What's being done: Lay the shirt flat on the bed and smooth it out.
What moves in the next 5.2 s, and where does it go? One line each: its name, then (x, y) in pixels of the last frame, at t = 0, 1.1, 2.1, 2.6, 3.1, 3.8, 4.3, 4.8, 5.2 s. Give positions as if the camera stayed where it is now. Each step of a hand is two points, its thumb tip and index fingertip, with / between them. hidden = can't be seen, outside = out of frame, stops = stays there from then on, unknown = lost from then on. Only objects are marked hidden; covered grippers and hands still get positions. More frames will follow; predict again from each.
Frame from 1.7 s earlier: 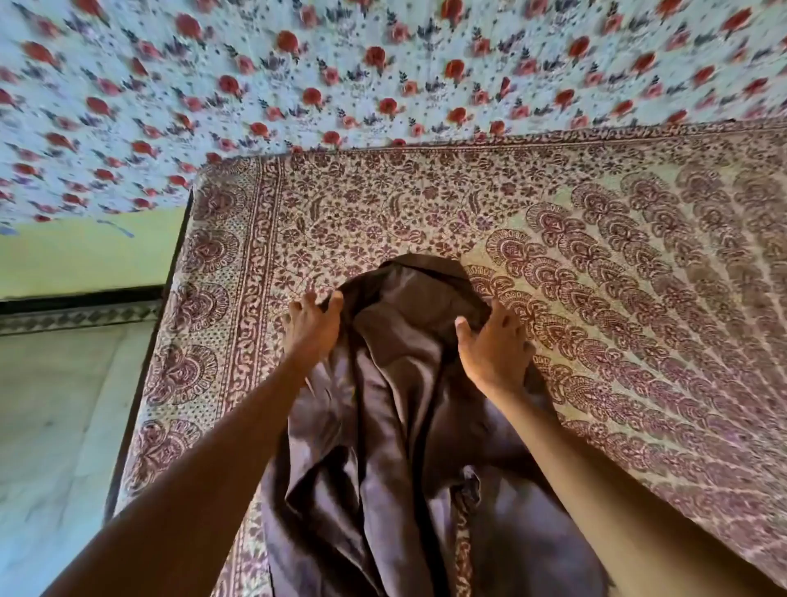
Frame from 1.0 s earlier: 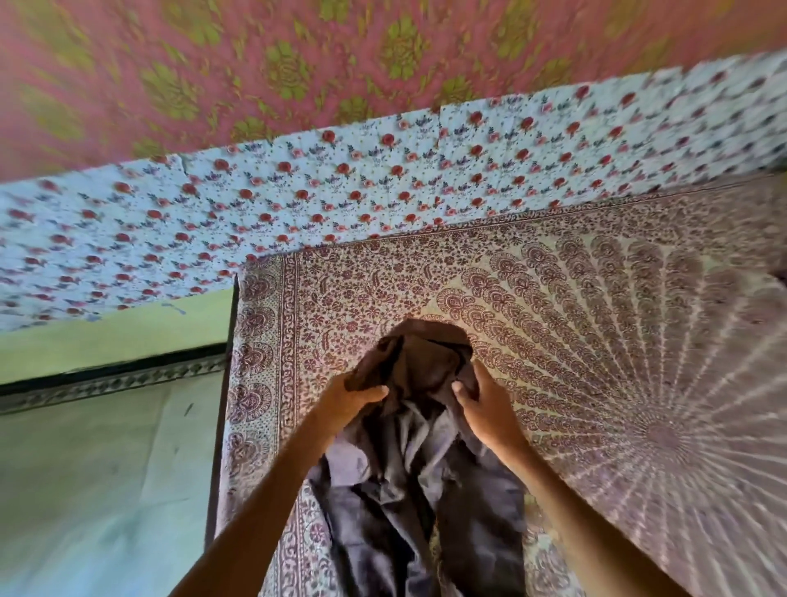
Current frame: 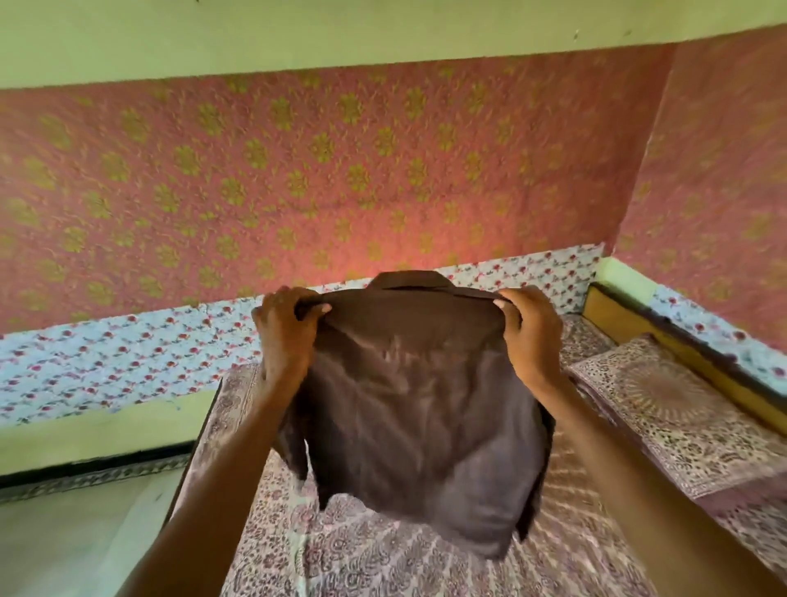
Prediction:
dark brown long-sleeved shirt: (418, 406) (470, 461) (447, 422) (452, 449) (450, 486) (428, 494) (415, 493) (419, 453) (418, 447)
left hand: (324, 305)/(315, 299) (342, 380)/(349, 358) (336, 338)/(334, 339) (351, 378)/(339, 404) (325, 406)/(324, 430) (335, 406)/(341, 406) (362, 426)/(369, 418) (364, 408)/(365, 401) (368, 397)/(367, 393)
right hand: (505, 300)/(502, 295) (572, 355)/(561, 345) (565, 311)/(559, 320) (586, 349)/(575, 339) (562, 365)/(567, 370) (512, 384)/(508, 391) (474, 426)/(472, 425) (470, 397)/(470, 399) (466, 391)/(466, 392)

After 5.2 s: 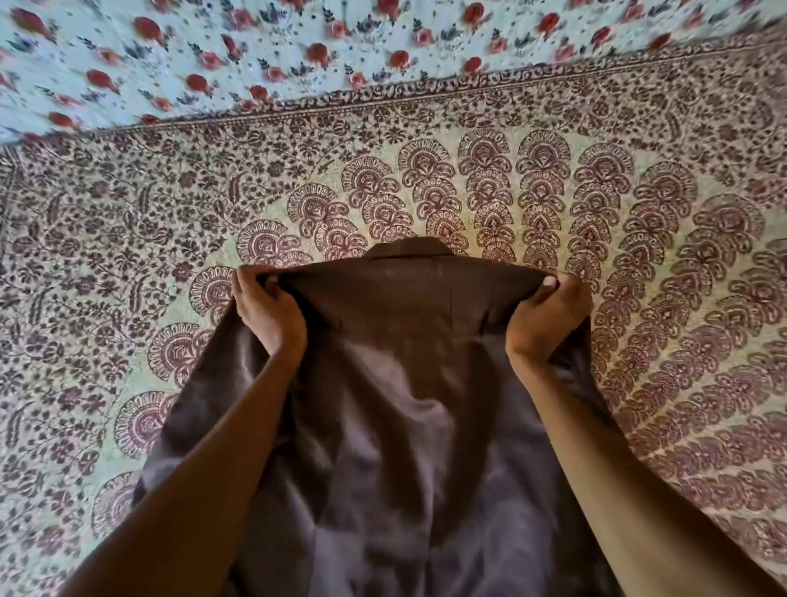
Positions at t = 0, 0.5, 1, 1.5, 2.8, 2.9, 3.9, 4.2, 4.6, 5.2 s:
dark brown long-sleeved shirt: (406, 455) (408, 432) (413, 423) (419, 424) (428, 432) (417, 431) (391, 415) (399, 411) (409, 410) (409, 461)
left hand: (271, 292)/(271, 276) (361, 230)/(343, 252) (382, 240)/(335, 217) (361, 254)/(351, 220) (341, 274)/(329, 262) (291, 274)/(274, 275) (268, 252)/(257, 249) (260, 237)/(256, 245) (262, 233)/(248, 245) (207, 456)/(178, 423)
right hand: (558, 282)/(554, 281) (535, 276)/(547, 279) (531, 276)/(554, 270) (546, 275)/(562, 280) (438, 300)/(434, 290) (382, 299)/(379, 284) (318, 273)/(346, 239) (316, 266)/(348, 238) (321, 258)/(350, 234) (283, 436)/(284, 418)

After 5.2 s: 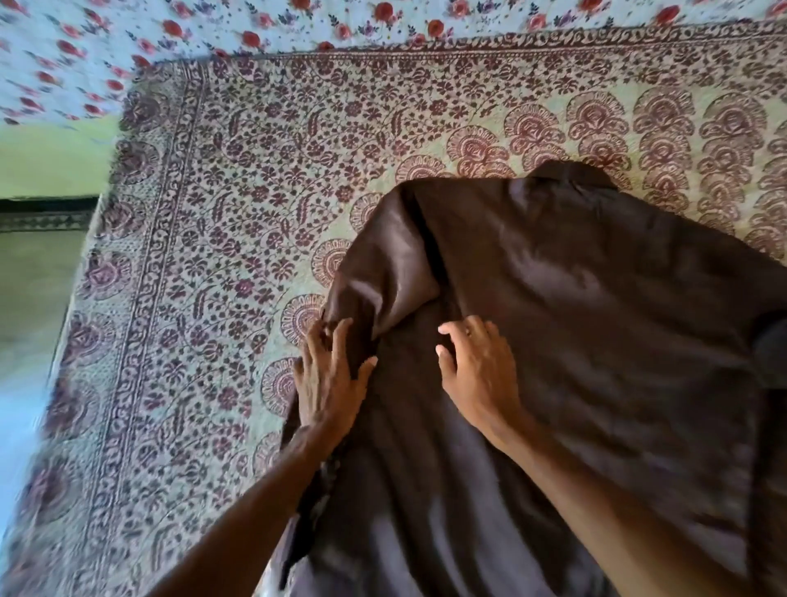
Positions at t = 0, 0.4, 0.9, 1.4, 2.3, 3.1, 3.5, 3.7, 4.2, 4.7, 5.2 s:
dark brown long-sleeved shirt: (566, 394) (561, 455) (535, 511) (515, 512) (563, 562) (572, 536) (556, 528) (553, 506) (562, 526) (567, 514) (585, 558)
left hand: (368, 355)/(347, 322) (298, 361)/(308, 337) (307, 578)/(299, 580) outside/(261, 559) outside outside outside outside outside outside outside
right hand: (442, 350)/(445, 334) (418, 458)/(413, 456) outside outside outside outside outside outside outside outside outside

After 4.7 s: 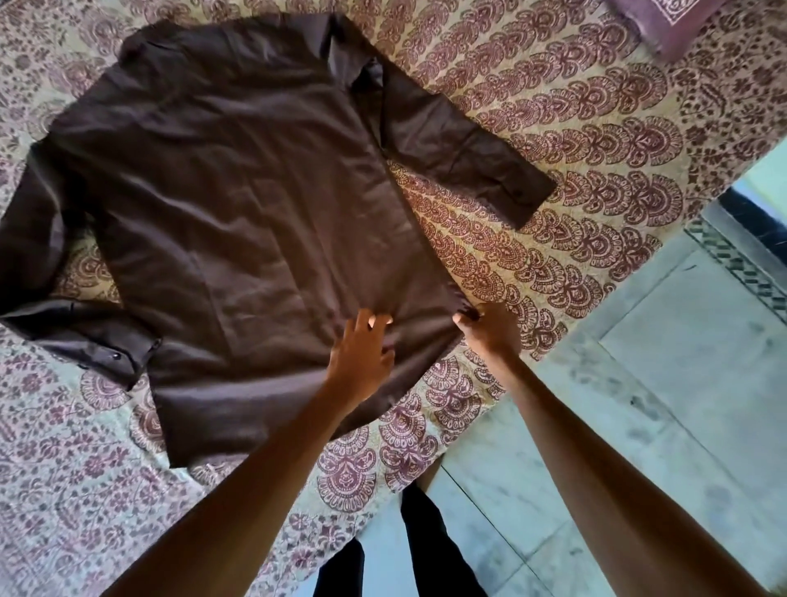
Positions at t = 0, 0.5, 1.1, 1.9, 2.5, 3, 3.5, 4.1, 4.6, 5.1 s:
dark brown long-sleeved shirt: (258, 228) (266, 234) (253, 253) (249, 258) (252, 256) (244, 263) (230, 261) (224, 265) (228, 267) (250, 253)
left hand: (392, 353)/(389, 321) (345, 446)/(336, 405) (314, 440)/(300, 391) (326, 433)/(327, 416) (250, 447)/(265, 422) (202, 474)/(200, 449) (153, 486)/(178, 466) (202, 489)/(210, 474) (282, 482)/(283, 446) (332, 445)/(328, 405)
right hand: (456, 312)/(465, 325) (396, 381)/(406, 382) (347, 394)/(339, 405) (348, 417)/(347, 438) (342, 416)/(351, 418) (338, 409)/(349, 414) (287, 438)/(313, 439) (299, 428)/(312, 439) (357, 450)/(343, 410) (401, 399)/(392, 359)

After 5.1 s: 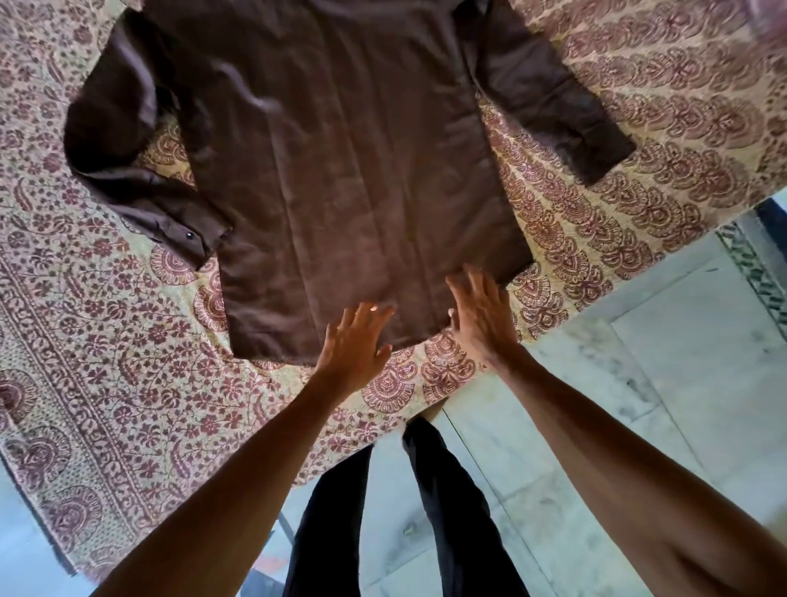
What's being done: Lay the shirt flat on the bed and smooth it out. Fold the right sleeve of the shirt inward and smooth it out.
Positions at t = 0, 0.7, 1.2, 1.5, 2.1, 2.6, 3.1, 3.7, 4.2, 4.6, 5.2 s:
dark brown long-sleeved shirt: (344, 154) (341, 109) (340, 97) (349, 59) outside outside outside (354, 13) (349, 13) (363, 17) (368, 52)
left hand: (387, 348)/(387, 313) (443, 298)/(451, 296) (452, 67)/(449, 73) (460, 15)/outside outside outside outside outside outside outside outside
right hand: (454, 320)/(453, 283) (524, 253)/(541, 245) (521, 73)/(562, 31) (564, 29)/(578, 33) (622, 2)/(634, 9) outside outside outside outside outside outside

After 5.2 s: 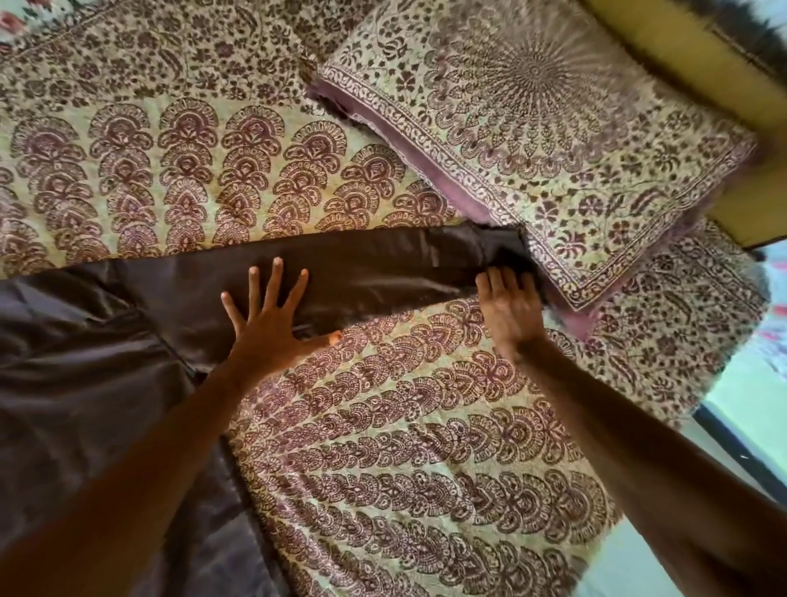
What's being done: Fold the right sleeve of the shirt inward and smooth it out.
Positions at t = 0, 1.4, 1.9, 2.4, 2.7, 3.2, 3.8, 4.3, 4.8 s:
dark brown long-sleeved shirt: (80, 455) (96, 460) stops
left hand: (339, 337)/(306, 271) (152, 330)/(131, 299) (161, 337)/(134, 289) (321, 292)/(297, 253) (325, 292)/(303, 251) (171, 430)/(158, 401) outside outside outside
right hand: (492, 284)/(490, 291) (202, 326)/(189, 278) (384, 267)/(408, 237) (434, 268)/(461, 237) (435, 266)/(462, 233) (239, 393)/(239, 356) outside/(119, 534) outside/(251, 587) outside

